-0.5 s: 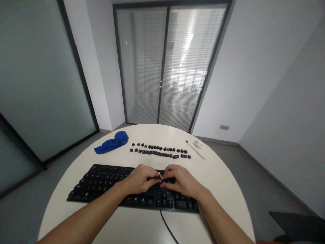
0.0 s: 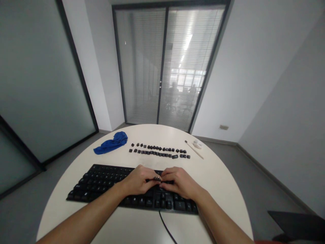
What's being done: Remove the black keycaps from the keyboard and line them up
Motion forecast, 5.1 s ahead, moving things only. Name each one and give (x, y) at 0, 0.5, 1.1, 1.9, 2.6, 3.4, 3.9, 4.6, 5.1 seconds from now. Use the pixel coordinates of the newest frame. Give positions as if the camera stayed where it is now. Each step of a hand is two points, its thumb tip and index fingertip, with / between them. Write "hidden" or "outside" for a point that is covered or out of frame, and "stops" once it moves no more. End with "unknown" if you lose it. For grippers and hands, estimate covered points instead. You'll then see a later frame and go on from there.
black wire keycap puller: (156, 178) (155, 170) (152, 175) (156, 184) (157, 182) (156, 169) (157, 169) (159, 169) (160, 168)
black keycap: hidden hidden hidden (165, 172) (184, 157) (183, 159) stops
left hand: (159, 182)/(164, 185) (159, 173)/(161, 175) (161, 177)/(164, 176) (158, 180)/(167, 182) (158, 179)/(166, 181) (160, 172)/(163, 172) (160, 173)/(161, 174) (162, 173)/(155, 181) (164, 174)/(162, 180)
right hand: (161, 187)/(158, 186) (162, 181)/(159, 175) (163, 177)/(159, 174) (165, 174)/(162, 171) (184, 158)/(182, 154) (185, 159)/(182, 158) (185, 160)/(183, 159) (185, 159)/(183, 159) (171, 183)/(170, 182)

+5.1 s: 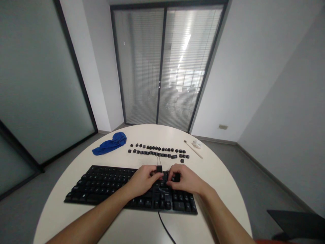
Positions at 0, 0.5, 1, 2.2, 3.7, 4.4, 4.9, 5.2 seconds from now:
black wire keycap puller: (159, 169) (162, 174) (161, 175) (157, 169) stops
black keycap: hidden hidden hidden (165, 172) (188, 157) (186, 161) stops
left hand: (163, 174)/(161, 180) (164, 177)/(157, 185) (164, 176)/(164, 182) (163, 172)/(167, 172) (162, 172)/(165, 172) (163, 172)/(165, 173) (164, 174)/(164, 176) (164, 173)/(166, 177)
right hand: (170, 184)/(170, 182) (166, 189)/(165, 180) (164, 186)/(165, 184) (166, 176)/(163, 172) (189, 156)/(187, 154) (189, 161)/(185, 158) (187, 157)/(184, 156) (173, 161)/(170, 162)

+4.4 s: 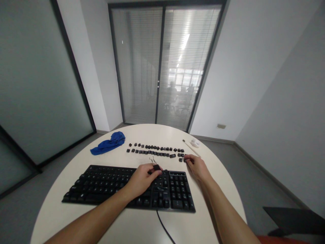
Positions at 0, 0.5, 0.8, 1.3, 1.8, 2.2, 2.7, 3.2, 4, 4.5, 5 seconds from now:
black wire keycap puller: (156, 167) (158, 169) (158, 169) (159, 167) (165, 175) (163, 174) (157, 166) (155, 164) (155, 165) stops
black keycap: hidden hidden hidden hidden hidden hidden hidden hidden (165, 167) (166, 164) (191, 157)
left hand: (161, 171)/(163, 172) (162, 173)/(163, 175) (163, 172)/(165, 176) (164, 172)/(163, 178) (167, 179)/(165, 183) (166, 178)/(166, 182) (160, 167)/(161, 172) (161, 167)/(163, 169) stops
right hand: (187, 160)/(183, 157) (185, 156)/(183, 155) (172, 160)/(168, 161) (167, 162)/(165, 165) (167, 161)/(165, 164) (168, 170)/(164, 170) (168, 176)/(163, 173) (167, 173)/(163, 169) (165, 171)/(164, 167) (167, 165)/(163, 162) (192, 156)/(191, 156)

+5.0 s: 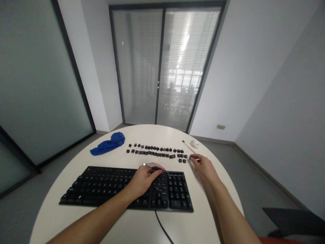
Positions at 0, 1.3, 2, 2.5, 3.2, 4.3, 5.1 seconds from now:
black keyboard: (127, 188) (127, 188) (128, 188) (154, 195) (170, 204) (163, 198) (178, 198)
black wire keycap puller: (154, 169) (154, 168) (143, 154) (146, 158) (152, 167) (121, 155) (127, 167)
left hand: (161, 170)/(164, 171) (161, 169)/(164, 171) (148, 154)/(150, 154) (153, 160)/(154, 160) (158, 170)/(157, 173) (128, 161)/(128, 163) (132, 173)/(129, 180)
right hand: (191, 157)/(190, 157) (190, 161)/(188, 159) (145, 204)/(145, 173) (178, 208)/(170, 179) (193, 211)/(183, 183) (128, 211)/(127, 177) (146, 207)/(140, 177)

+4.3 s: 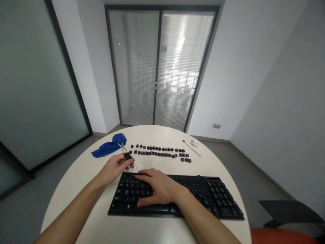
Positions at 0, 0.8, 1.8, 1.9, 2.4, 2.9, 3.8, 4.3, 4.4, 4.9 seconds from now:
black keyboard: (172, 195) (185, 193) (192, 196) stops
black wire keycap puller: (127, 156) (133, 167) (137, 177) (137, 177) (138, 175) (136, 175) (137, 173) (140, 177) (140, 177) (138, 175)
left hand: (134, 161)/(134, 163) (138, 173)/(135, 179) (140, 182)/(137, 187) (140, 183)/(137, 188) (139, 180)/(135, 186) (139, 179)/(136, 183) (141, 178)/(140, 183) (143, 181)/(138, 186) (143, 181)/(139, 187) (141, 179)/(136, 187)
right hand: (138, 208)/(134, 177) (154, 204)/(146, 176) (148, 206)/(142, 181) (148, 204)/(142, 180) (148, 203)/(141, 181) (149, 203)/(143, 181) (147, 200)/(147, 183) stops

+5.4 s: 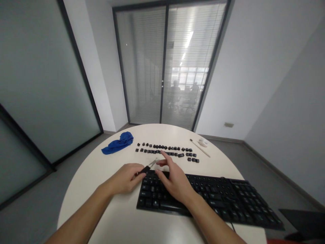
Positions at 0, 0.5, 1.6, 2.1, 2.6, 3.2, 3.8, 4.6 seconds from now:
black wire keycap puller: (146, 169) (146, 163) (143, 168) (140, 168) (139, 169) (142, 173) (141, 172) (141, 170)
left hand: (147, 174)/(142, 181) (148, 171)/(146, 162) (148, 176)/(145, 178) (147, 177)/(146, 179) (146, 178)/(145, 179) (148, 182)/(146, 184) (149, 178)/(148, 179) (145, 161)/(144, 167)
right hand: (158, 171)/(160, 152) (160, 163)/(160, 165) (154, 176)/(153, 171) (154, 178)/(152, 177) (154, 178)/(152, 178) (154, 178)/(152, 178) (151, 182)/(149, 178) (148, 180)/(145, 179)

